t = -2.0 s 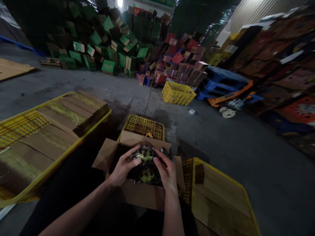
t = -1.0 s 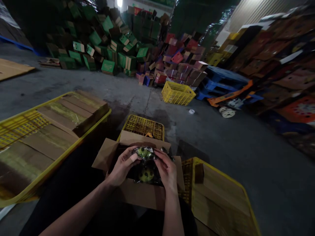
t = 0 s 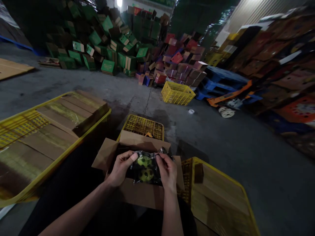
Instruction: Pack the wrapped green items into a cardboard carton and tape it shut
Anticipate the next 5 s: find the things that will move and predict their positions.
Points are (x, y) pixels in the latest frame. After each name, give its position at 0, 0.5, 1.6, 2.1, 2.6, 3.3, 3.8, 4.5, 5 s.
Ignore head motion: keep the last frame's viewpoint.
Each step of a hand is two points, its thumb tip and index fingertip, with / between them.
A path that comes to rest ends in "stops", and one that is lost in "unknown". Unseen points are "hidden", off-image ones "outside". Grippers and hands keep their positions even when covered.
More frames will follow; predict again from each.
plastic-wrapped green item: (145, 161) (145, 161) (144, 157) (141, 156) (143, 155) (142, 156) (145, 155) (141, 155) (132, 159)
left hand: (137, 154)/(138, 159) (137, 154)/(135, 163) (139, 156)/(139, 150) (137, 152)/(138, 148) (142, 165)/(138, 142) (137, 154)/(137, 153) (136, 152)/(138, 148) (136, 152)/(136, 151) (129, 154)/(130, 145)
right hand: (157, 155)/(155, 155) (157, 155)/(155, 156) (153, 157)/(153, 151) (146, 163)/(149, 147) (152, 157)/(151, 152) (151, 159)/(152, 165) (154, 156)/(152, 161) (149, 160)/(148, 150) (143, 163)/(138, 159)

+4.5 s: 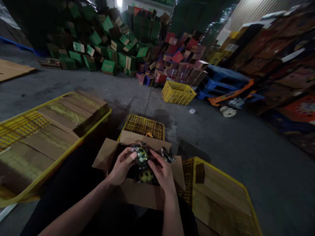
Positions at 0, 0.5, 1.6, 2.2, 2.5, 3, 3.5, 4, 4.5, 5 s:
plastic-wrapped green item: (141, 155) (132, 159) hidden hidden hidden hidden hidden hidden hidden hidden
plastic-wrapped green item: (146, 176) (146, 176) (144, 159) (143, 157) (144, 157) (145, 159) (146, 159) (152, 158) (144, 157) (144, 154)
left hand: (136, 152)/(136, 151) (129, 154)/(130, 145) (140, 156)/(142, 147) (143, 163)/(140, 145) (146, 165)/(144, 147) (145, 164)/(144, 154) (138, 154)/(139, 156) (143, 160)/(144, 147) (136, 152)/(136, 146) (136, 154)/(137, 149)
right hand: (149, 160)/(149, 150) (144, 163)/(138, 159) (149, 160)/(145, 154) (150, 159)/(152, 147) (155, 156)/(155, 155) (154, 158)/(153, 154) (157, 156)/(156, 158) (165, 154)/(164, 157) (152, 162)/(153, 150) (153, 160)/(153, 151)

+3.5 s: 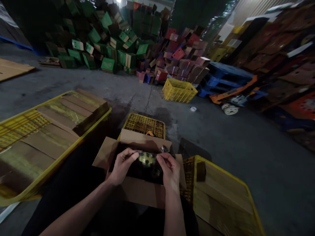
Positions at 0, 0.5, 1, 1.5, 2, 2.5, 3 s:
left hand: (138, 153)/(139, 155) (144, 160)/(144, 146) (137, 152)/(137, 145) (136, 153)/(137, 148) (133, 151)/(134, 156) (134, 151)/(133, 157) (142, 158)/(139, 141)
right hand: (157, 155)/(157, 157) (166, 153)/(165, 156) (153, 161)/(154, 149) (154, 159)/(153, 151) (156, 155)/(154, 156) (158, 153)/(156, 156) (160, 152)/(157, 155)

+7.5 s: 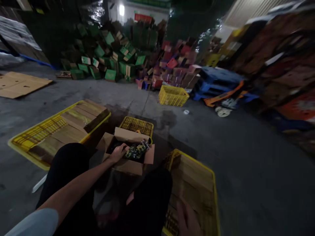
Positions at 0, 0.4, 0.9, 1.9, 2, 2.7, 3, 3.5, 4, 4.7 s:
plastic-wrapped green item: (132, 152) (123, 148) (131, 141) hidden hidden (123, 133) (129, 133) (129, 136) (130, 138) (129, 139)
left hand: (128, 147)/(128, 148) (121, 143)/(123, 144) (127, 141)/(129, 134) (125, 149)/(127, 149) (124, 148)/(124, 150) (120, 127)/(121, 128) unknown

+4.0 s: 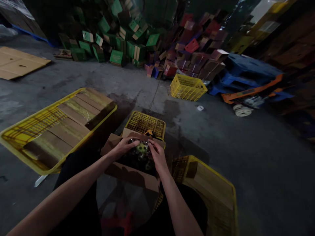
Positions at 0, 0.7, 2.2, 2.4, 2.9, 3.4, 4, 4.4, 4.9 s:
plastic-wrapped green item: hidden hidden (142, 156) (144, 156) (141, 148) (142, 145) stops
left hand: (139, 141)/(140, 139) (140, 154)/(143, 140) (135, 148)/(140, 145) (140, 150)/(143, 144) (137, 140)/(138, 143) (135, 138)/(136, 137) (134, 137)/(133, 139) (135, 137)/(135, 140) (134, 138)/(133, 143)
right hand: (149, 142)/(147, 140) (146, 145)/(143, 147) (153, 153)/(149, 158) (155, 150)/(150, 153) (147, 146)/(147, 144) (150, 144)/(152, 144) (151, 143)/(152, 146) (151, 143)/(151, 145) (150, 143)/(150, 145)

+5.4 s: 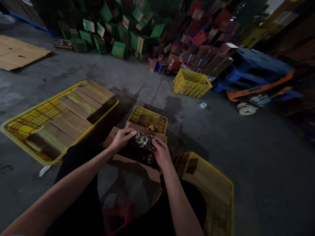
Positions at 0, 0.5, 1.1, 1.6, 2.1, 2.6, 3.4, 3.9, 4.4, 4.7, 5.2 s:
plastic-wrapped green item: hidden hidden hidden hidden hidden (146, 148) (145, 140) (144, 139) (146, 139) (147, 138) (144, 141)
left hand: (138, 132)/(137, 135) (139, 132)/(143, 137) (142, 144)/(144, 134) unknown
right hand: (153, 139)/(152, 138) (149, 140)/(147, 139) (150, 140)/(148, 135) (146, 149)/(142, 150) (141, 161)/(138, 161) (156, 146)/(153, 150) (154, 140)/(152, 138) (153, 139)/(152, 140) (155, 138)/(153, 140) (156, 139)/(156, 141) (157, 137)/(155, 143)

